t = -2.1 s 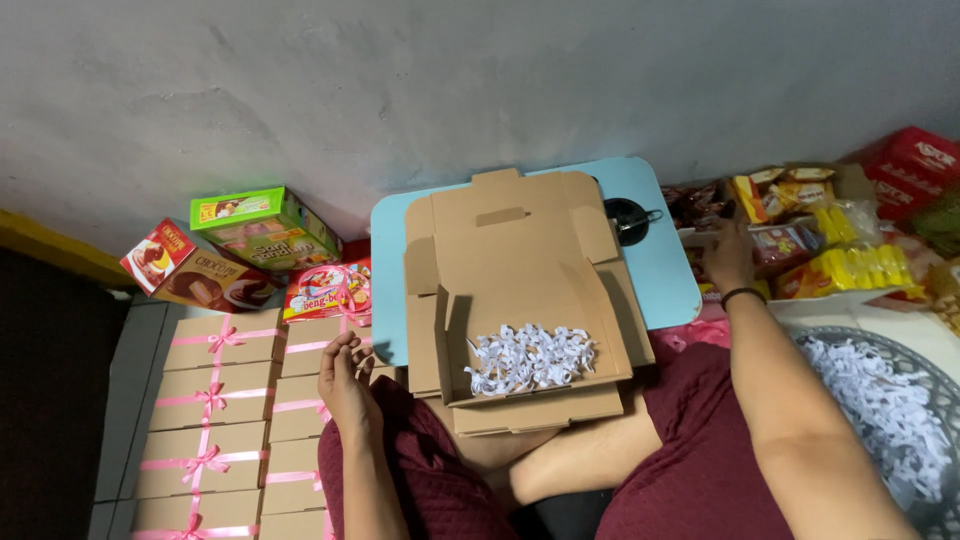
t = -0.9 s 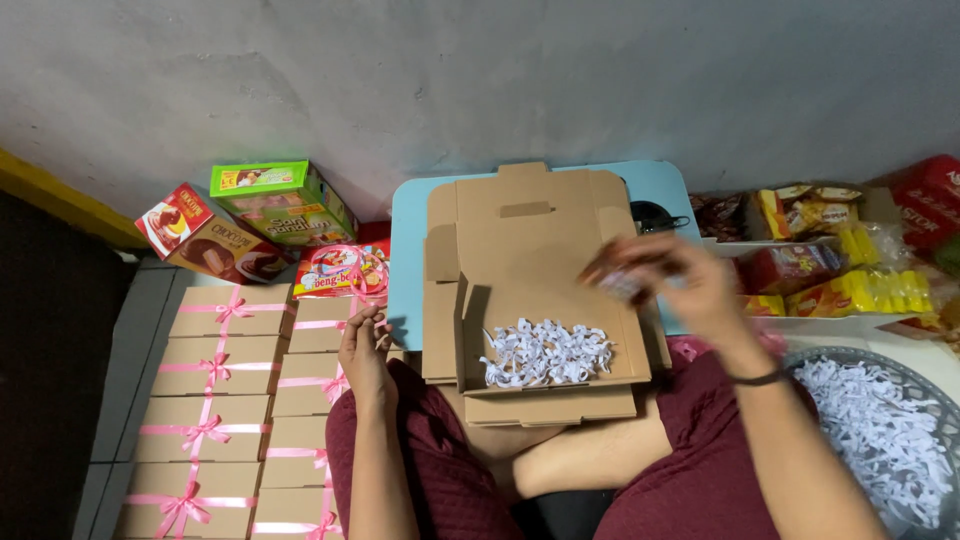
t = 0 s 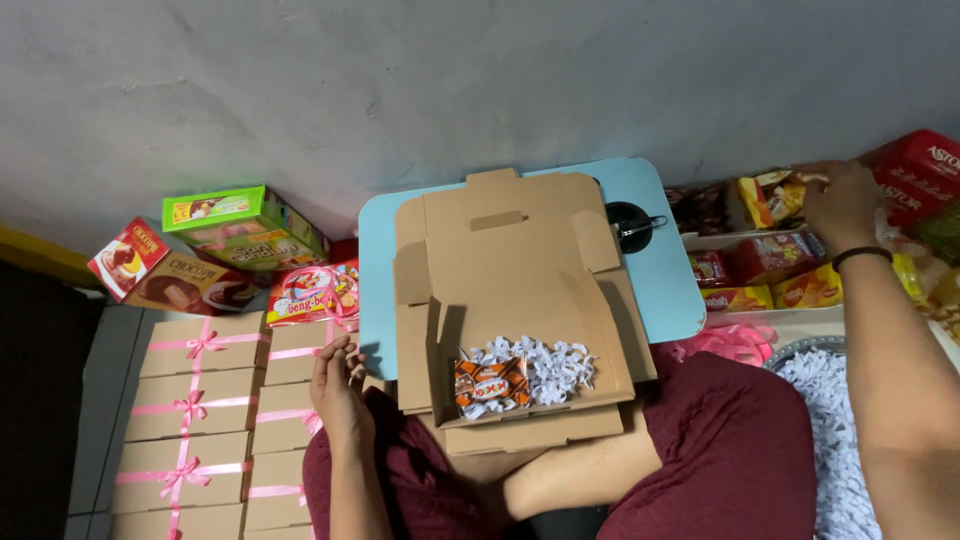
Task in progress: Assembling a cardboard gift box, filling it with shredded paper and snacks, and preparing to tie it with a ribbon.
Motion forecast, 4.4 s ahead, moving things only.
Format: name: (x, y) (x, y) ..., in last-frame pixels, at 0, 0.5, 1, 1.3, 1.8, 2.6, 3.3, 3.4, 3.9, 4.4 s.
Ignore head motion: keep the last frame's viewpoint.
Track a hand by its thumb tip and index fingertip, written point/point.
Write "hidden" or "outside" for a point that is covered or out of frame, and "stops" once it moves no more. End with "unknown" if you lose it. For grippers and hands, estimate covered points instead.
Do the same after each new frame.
yellow snack packet: hidden hidden hidden hidden hidden hidden (777, 164) (722, 184) (568, 300) (561, 317)
left hand: (339, 352)/(343, 339) (337, 356)/(342, 343) (335, 359)/(339, 346) (334, 360)/(339, 347) (333, 361)/(339, 346) (334, 360)/(339, 346) (392, 341)/(392, 318) (450, 352)/(446, 317) (507, 406)/(514, 358) (500, 389)/(480, 355)
right hand: (819, 186)/(798, 176) (771, 227)/(788, 212) (761, 212)/(774, 201) (762, 218)/(773, 202) (781, 216)/(782, 197) (764, 205)/(775, 208) (761, 189)/(771, 176) (713, 218)/(732, 191) (597, 300)/(594, 269) (594, 304)/(583, 292)

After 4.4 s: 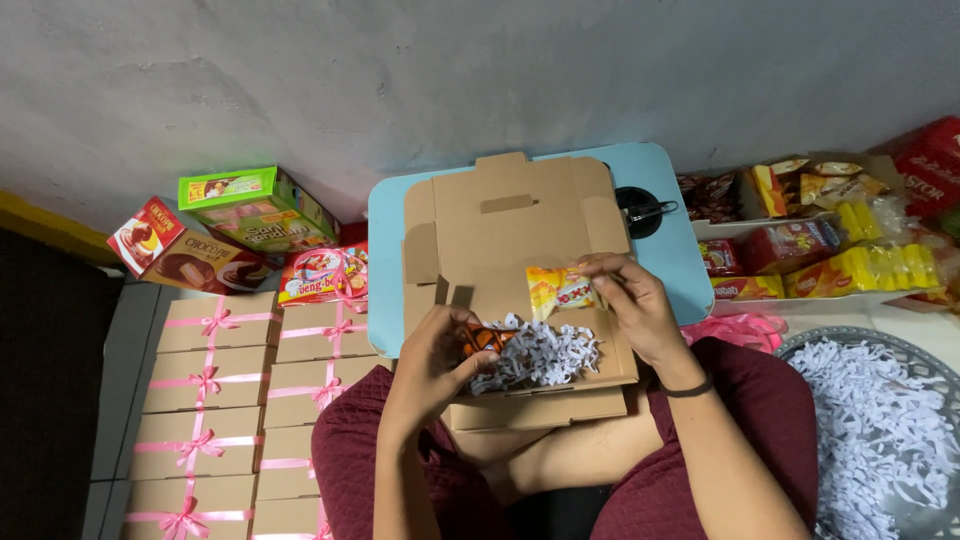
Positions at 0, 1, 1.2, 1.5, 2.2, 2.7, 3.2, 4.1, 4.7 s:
brown and orange snack packet: (485, 343) (489, 325) (507, 349) (498, 363) (500, 363) (501, 373) (497, 371) (491, 362) (491, 362)
yellow snack packet: (562, 291) (575, 298) (558, 321) (545, 355) (554, 354) (559, 348) (549, 366) (559, 356) (559, 356)
left hand: (501, 360)/(482, 327) (497, 337)/(480, 300) (511, 360)/(504, 335) (510, 350)/(501, 325) (483, 362)/(480, 341) (490, 389)/(476, 372) (490, 393)/(482, 385) (458, 318)/(451, 306) (442, 302)/(455, 294)
right hand: (595, 278)/(584, 266) (594, 297)/(598, 239) (576, 309)/(559, 276) (554, 348)/(529, 320) (555, 359)/(530, 326) (564, 373)/(551, 323) (553, 372)/(542, 353) (615, 291)/(612, 270) (625, 289)/(601, 287)

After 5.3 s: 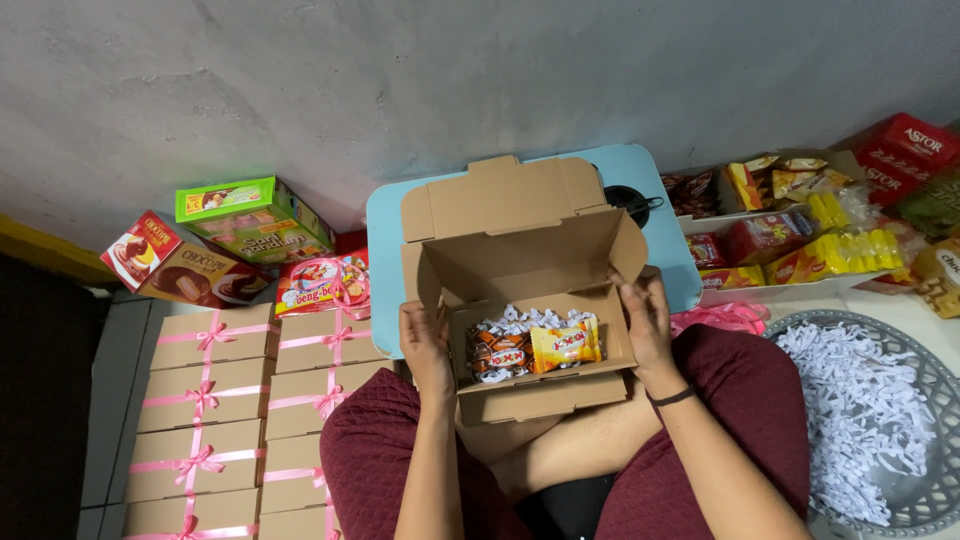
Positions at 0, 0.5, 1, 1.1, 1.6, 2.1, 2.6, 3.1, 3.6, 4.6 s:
left hand: (419, 306)/(425, 313) (425, 299)/(437, 324) (433, 302)/(445, 305) (432, 302)/(448, 308) (418, 308)/(449, 323) (413, 316)/(427, 316) (381, 318)/(422, 302) (395, 314)/(425, 299) (426, 302)/(438, 305) (514, 365)/(500, 332)
right hand: (631, 286)/(633, 277) (637, 278)/(625, 291) (639, 283)/(621, 281) (637, 282)/(621, 282) (641, 286)/(622, 293) (641, 285)/(625, 281) (640, 285)/(618, 270) (640, 291)/(620, 274) (634, 286)/(616, 281) (560, 358)/(566, 337)

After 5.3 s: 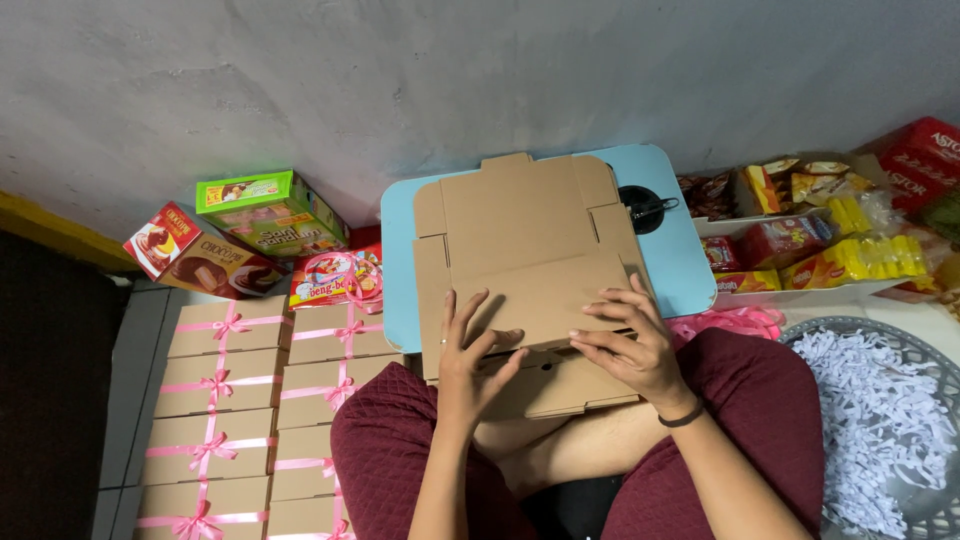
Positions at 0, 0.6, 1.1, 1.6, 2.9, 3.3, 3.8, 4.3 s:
brown cardboard gift box: (543, 306) (541, 301) (541, 298) (543, 300) (531, 283) (532, 276) (533, 284) (533, 284)
left hand: (528, 351)/(520, 336) (524, 341)/(519, 336) (527, 335)/(527, 330) (520, 347)/(448, 279) (512, 286)/(500, 250) (512, 278)/(501, 240) (513, 278)/(500, 239) (565, 409)/(576, 363)
right hand: (572, 340)/(574, 336) (569, 332)/(571, 330) (551, 340)/(543, 314) (584, 326)/(624, 253) (496, 321)/(505, 257) (615, 284)/(608, 232) (696, 328)/(703, 327) (690, 322)/(699, 313)

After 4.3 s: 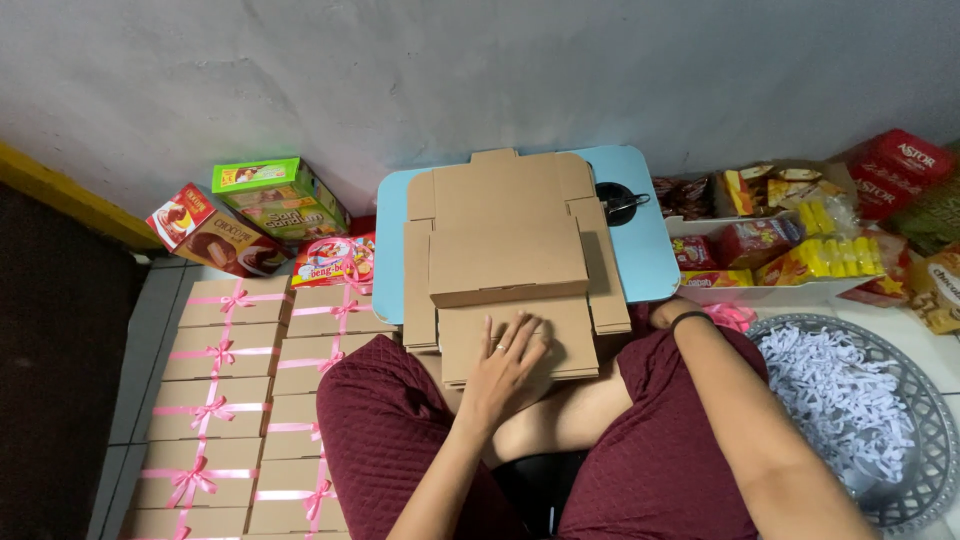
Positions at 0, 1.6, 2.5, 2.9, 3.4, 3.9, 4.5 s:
long pink ribbon: hidden (604, 407) (442, 513) (383, 466) (385, 489) stops
left hand: (534, 379)/(545, 337) (563, 486)/(587, 462) (271, 521)/(278, 510) (541, 505)/(539, 446) (521, 457)/(544, 451) (556, 480)/(575, 471) (556, 511)/(567, 493)
right hand: (664, 315)/(675, 308) (583, 494)/(577, 490) (730, 454)/(720, 450) (599, 501)/(600, 495) (655, 420)/(655, 398) (575, 450)/(541, 443) (640, 420)/(607, 409)

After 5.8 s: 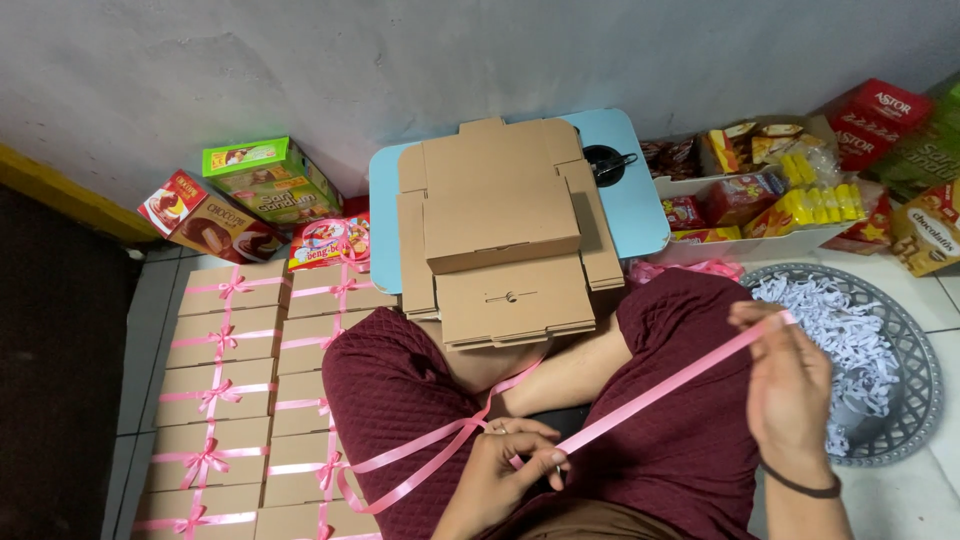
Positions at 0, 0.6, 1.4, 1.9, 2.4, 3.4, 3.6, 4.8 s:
long pink ribbon: (487, 438) (574, 453) (579, 412) (635, 397) (615, 397) (610, 386) (595, 338) (521, 235)
left hand: (564, 455)/(567, 471) (562, 462)/(570, 472) (462, 439)/(475, 450) (293, 450)/(313, 458) (226, 452)/(245, 452) (601, 396)/(610, 416) (577, 358)/(589, 370) (461, 241)/(464, 247)
right hand: (771, 322)/(751, 312) (741, 341)/(772, 311) (809, 368)/(799, 388) (945, 341)/(928, 348) (925, 344)/(907, 342) (661, 336)/(640, 346) (614, 319)/(616, 329) (584, 227)/(582, 228)

